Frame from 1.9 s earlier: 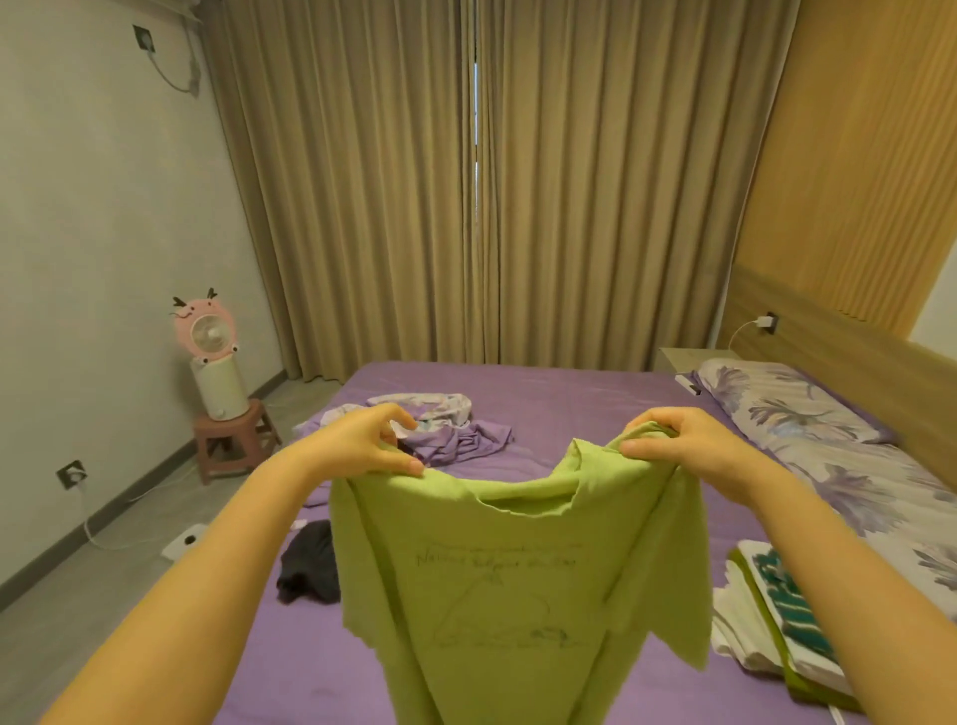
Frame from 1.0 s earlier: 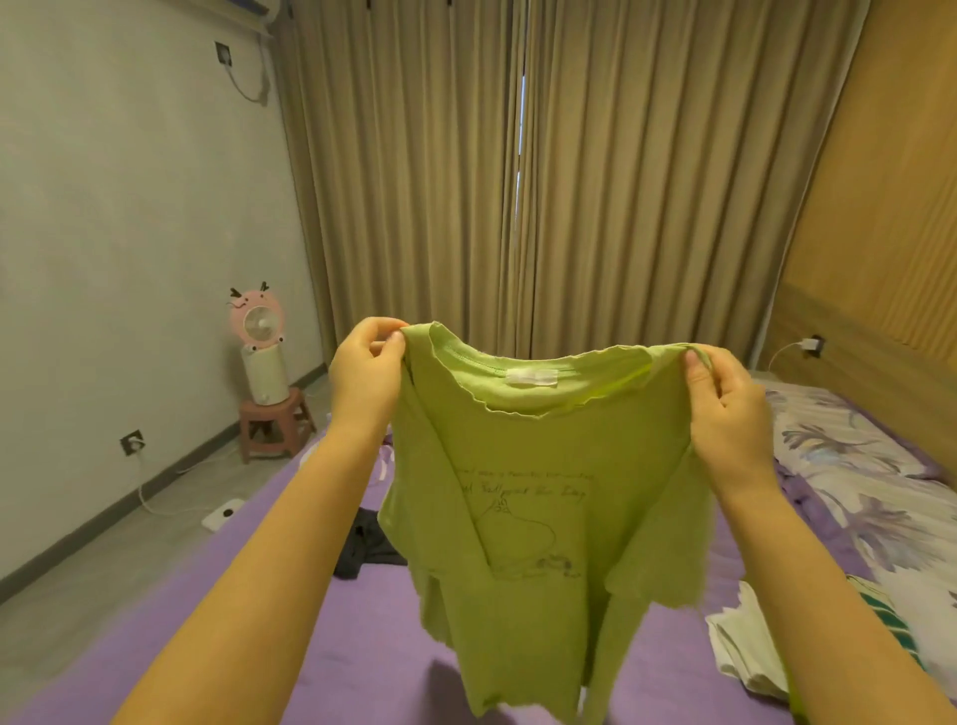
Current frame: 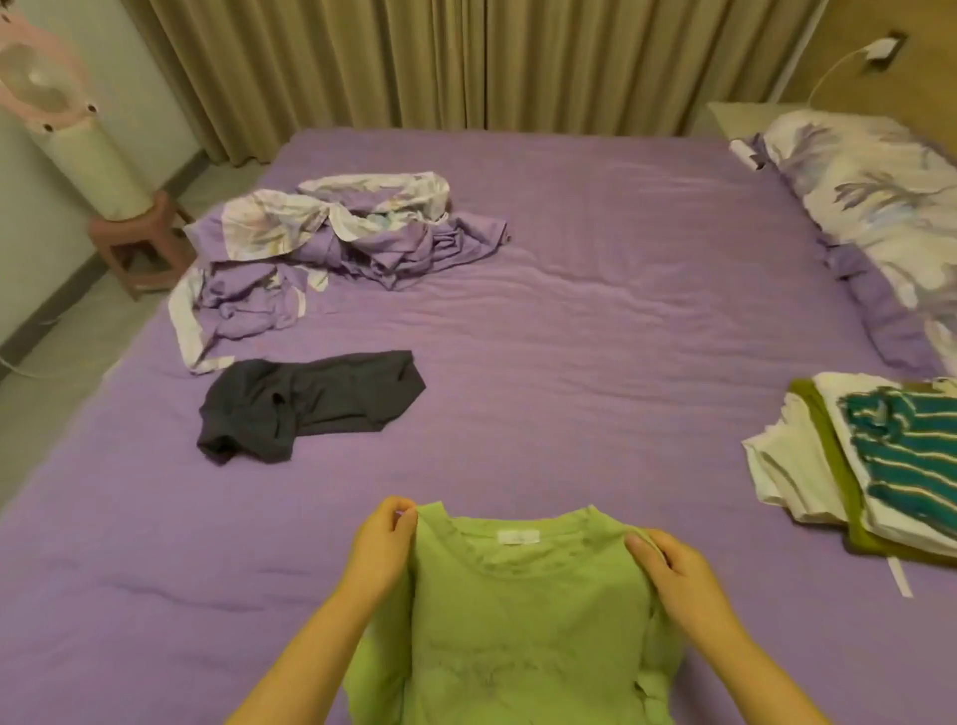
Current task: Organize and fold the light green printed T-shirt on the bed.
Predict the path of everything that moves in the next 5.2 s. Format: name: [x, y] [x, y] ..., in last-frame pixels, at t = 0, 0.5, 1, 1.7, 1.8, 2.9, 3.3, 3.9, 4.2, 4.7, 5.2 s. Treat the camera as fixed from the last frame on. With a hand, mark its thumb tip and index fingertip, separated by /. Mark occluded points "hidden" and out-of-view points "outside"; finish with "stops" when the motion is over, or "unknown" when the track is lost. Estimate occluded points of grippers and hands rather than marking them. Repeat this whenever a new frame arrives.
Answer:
light green printed T-shirt: [516, 658] [501, 608] [514, 536] [515, 515] [514, 514] [560, 488] [578, 482] [561, 495] [552, 517] [527, 541] [530, 538]
left hand: [408, 513]/[416, 518] [430, 441]/[430, 452] [444, 392]/[444, 396] [599, 450]/[602, 430] [606, 450]/[600, 433] [691, 472]/[702, 445] [713, 463]/[712, 452] [698, 500]/[699, 478] [695, 509]/[689, 477] [633, 521]/[622, 484] [502, 495]/[486, 482]
right hand: [625, 544]/[614, 548] [606, 468]/[604, 475] [602, 405]/[603, 411] [609, 440]/[624, 412] [618, 460]/[635, 432] [734, 502]/[736, 495] [758, 471]/[763, 465] [714, 533]/[734, 530] [766, 583]/[772, 580] [670, 503]/[680, 491] [532, 465]/[539, 465]

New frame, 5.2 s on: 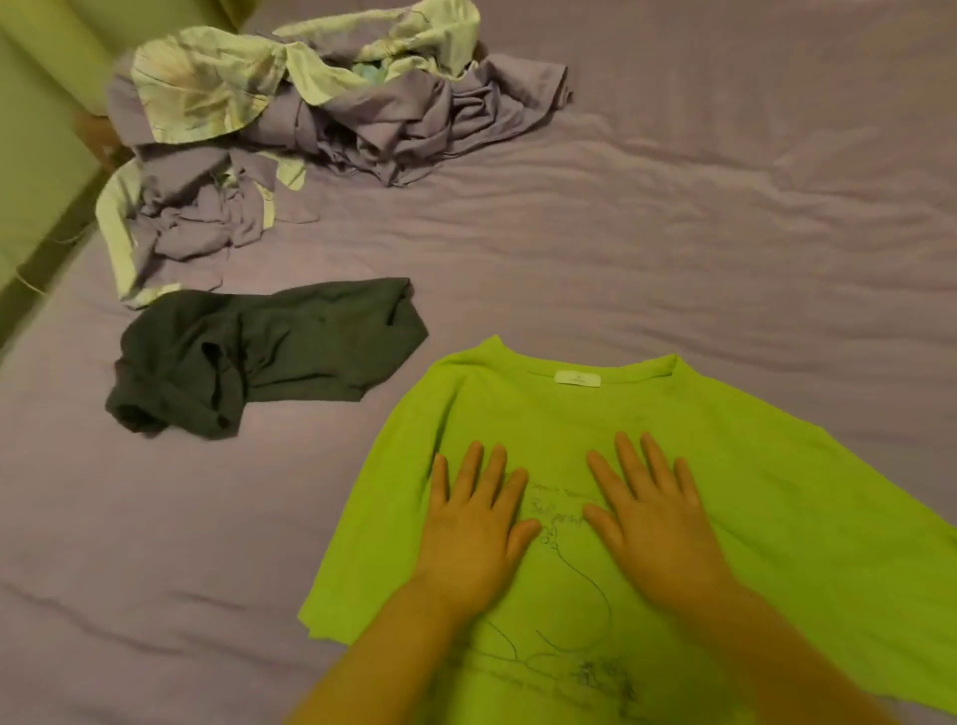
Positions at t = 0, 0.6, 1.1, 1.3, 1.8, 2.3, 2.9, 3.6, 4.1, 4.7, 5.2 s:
light green printed T-shirt: [576, 605] [532, 528] [508, 515] [487, 515] [492, 529] [472, 544] [481, 564] [454, 578] [463, 598] [522, 671] outside
left hand: [534, 528]/[512, 494] [361, 434]/[361, 443] [345, 464]/[332, 444] [290, 427]/[291, 434] [300, 456]/[294, 434] [275, 463]/[267, 463] [315, 521]/[311, 503] [261, 437]/[245, 430] [216, 425]/[220, 410] [337, 589]/[314, 536] outside
right hand: [586, 485]/[600, 474] [417, 403]/[409, 387] [404, 393]/[404, 393] [402, 363]/[402, 362] [385, 440]/[393, 417] [346, 453]/[368, 397] [348, 498]/[384, 455] [304, 504]/[337, 458] [283, 516]/[327, 444] [391, 647]/[434, 590] outside

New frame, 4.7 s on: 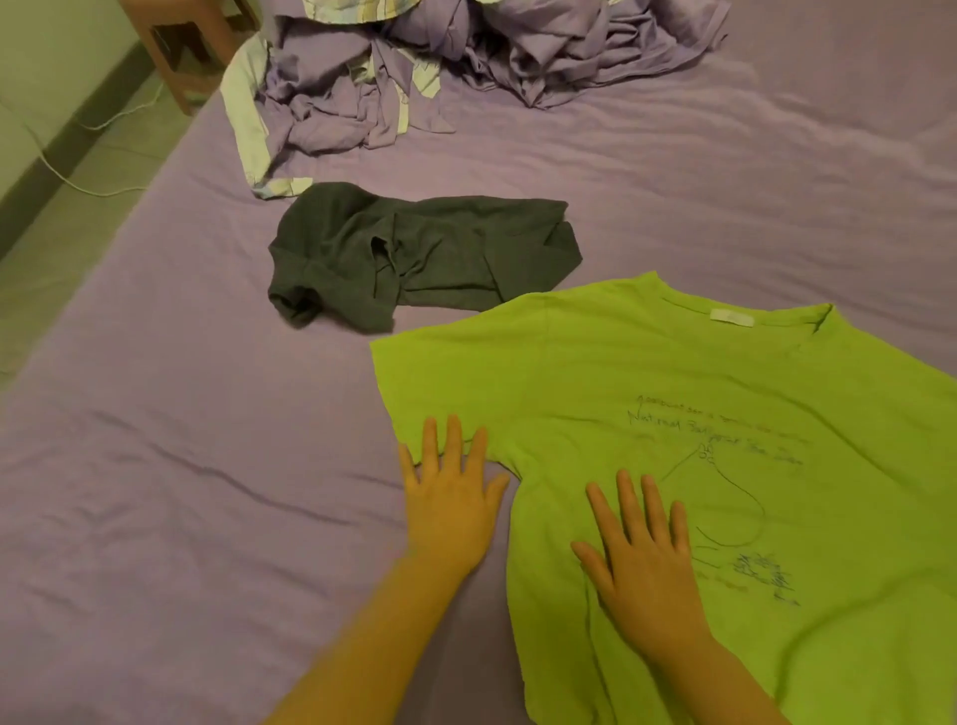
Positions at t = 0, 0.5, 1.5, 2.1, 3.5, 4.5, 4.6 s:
light green printed T-shirt: [710, 553] [749, 595] [732, 668] [727, 693] [756, 632] [855, 714] [843, 702]
left hand: [503, 482]/[475, 434] outside/[582, 699] outside outside outside outside outside
right hand: [580, 529]/[596, 489] outside/[652, 700] outside outside outside outside outside

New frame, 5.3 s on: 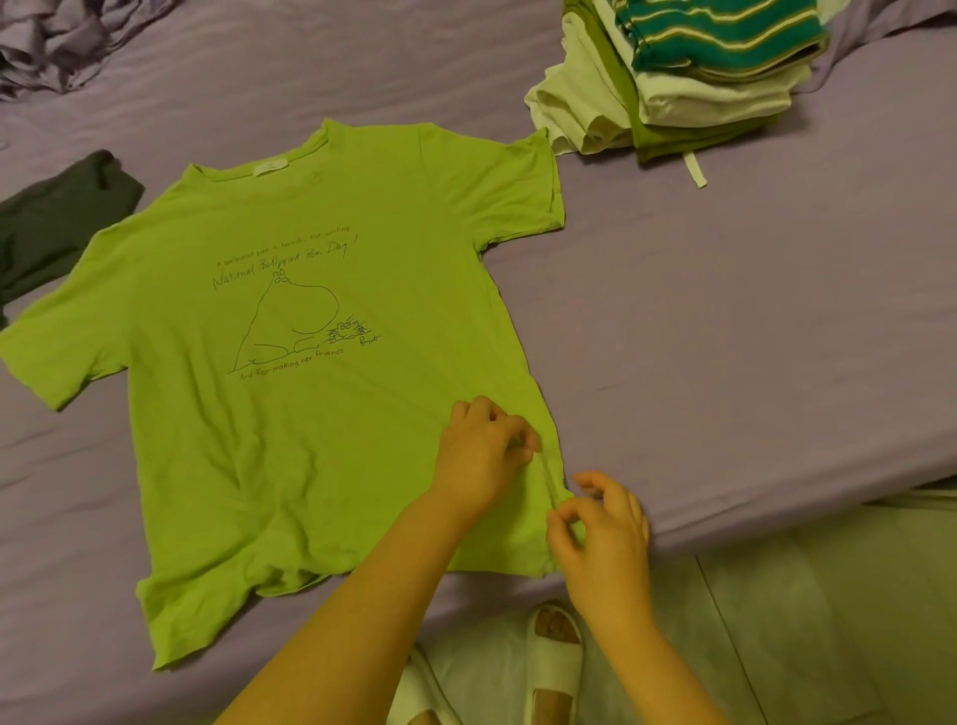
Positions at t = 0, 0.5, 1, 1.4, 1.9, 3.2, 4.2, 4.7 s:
light green printed T-shirt: [314, 351] [314, 353] [306, 361] [306, 358] [299, 359] [265, 352] [238, 373] [246, 367]
left hand: [528, 444]/[532, 433] [484, 473]/[498, 457] [468, 534]/[460, 504] [450, 536]/[445, 491] [366, 565]/[363, 526] [201, 470]/[207, 466] [129, 582]/[115, 572] [129, 528]/[127, 523]
right hand: [552, 527]/[559, 536] [551, 480]/[566, 483] [582, 482]/[580, 490] [628, 468]/[632, 486] [450, 541]/[445, 508] [291, 411]/[297, 428] [250, 584]/[244, 567] [237, 539]/[240, 531]

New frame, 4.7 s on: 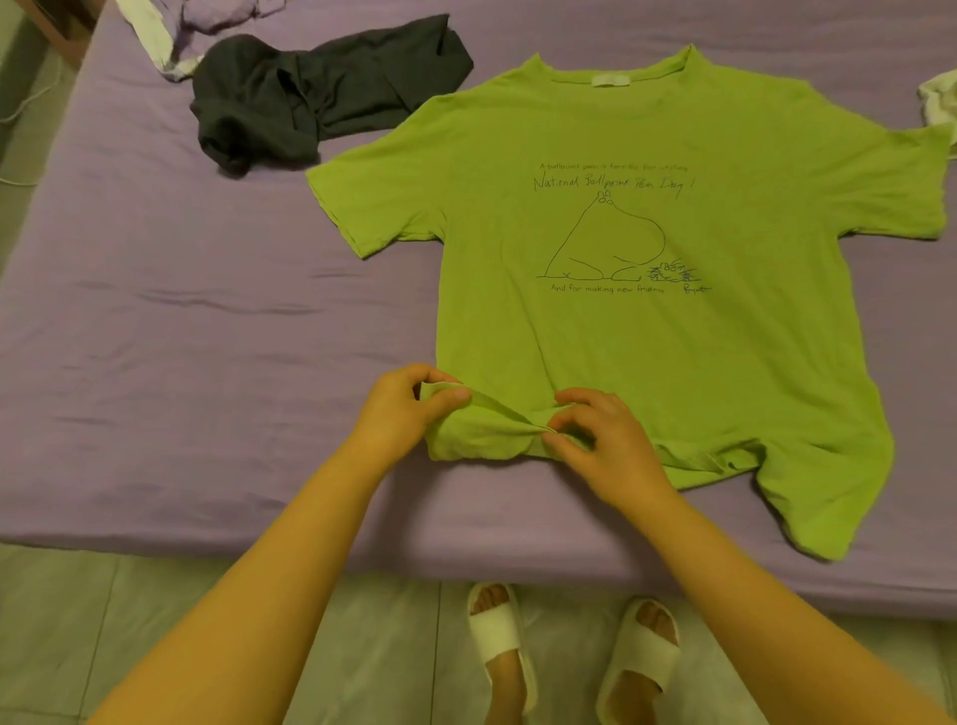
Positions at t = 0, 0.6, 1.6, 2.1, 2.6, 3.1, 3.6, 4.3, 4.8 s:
light green printed T-shirt: [636, 280] [641, 279] [631, 308] [621, 311] [634, 307] [656, 309] [652, 308] [653, 308] [628, 300]
left hand: [465, 394]/[459, 389] [461, 460]/[453, 449] [405, 547]/[392, 548] [579, 556]/[586, 495] [574, 531]/[555, 555] [592, 526]/[563, 567] [768, 546]/[806, 498] [812, 634]/[815, 572] [716, 467]/[716, 397]
right hand: [548, 440]/[551, 433] [610, 470]/[616, 474] [534, 553]/[546, 562] [592, 531]/[586, 522] [830, 555]/[813, 523] [932, 557]/[942, 599] [856, 572]/[873, 550] [866, 585]/[864, 565] [761, 455]/[759, 390]

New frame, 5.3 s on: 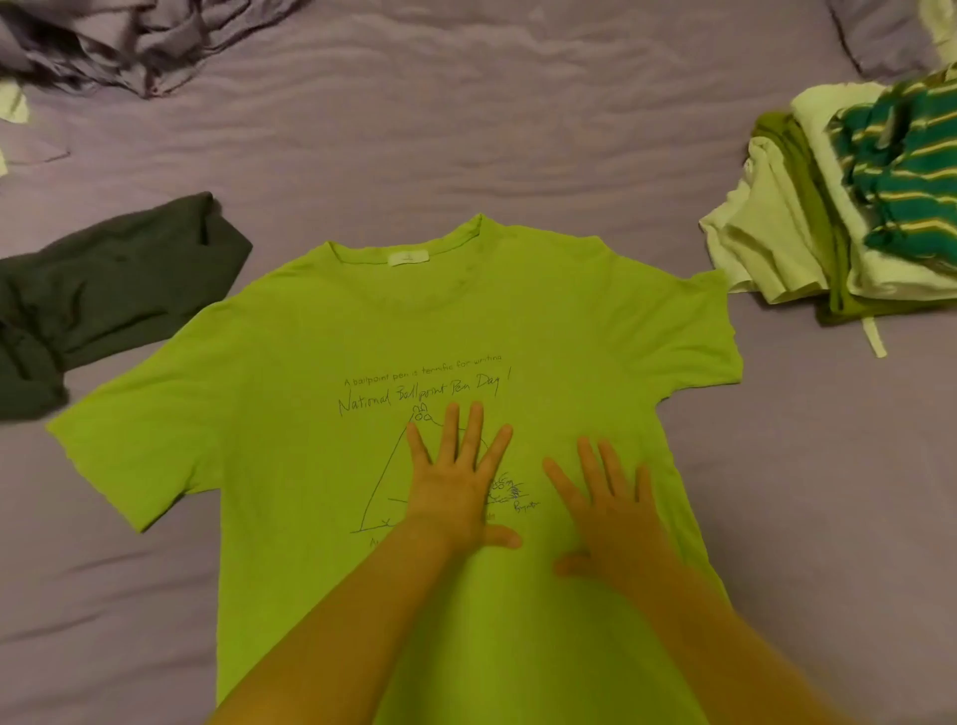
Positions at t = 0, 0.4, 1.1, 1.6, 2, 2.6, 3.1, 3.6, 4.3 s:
light green printed T-shirt: [446, 516] [453, 459] [499, 384] [449, 423] [438, 447] [436, 463] [379, 472] [341, 464] [437, 497]
left hand: [526, 530]/[504, 417] [569, 425]/[556, 352] [622, 281]/[598, 256] [545, 299]/[546, 287] [518, 304]/[500, 300] [301, 403]/[296, 379] [131, 413]/[79, 385] [184, 316]/[186, 326] [320, 436]/[298, 387]
right hand: [549, 572]/[547, 450] [645, 395]/[651, 361] [660, 309]/[705, 238] [593, 342]/[589, 305] [569, 326]/[588, 313] [364, 424]/[394, 371] [211, 439]/[216, 373] [275, 361]/[287, 331] [336, 475]/[336, 417]

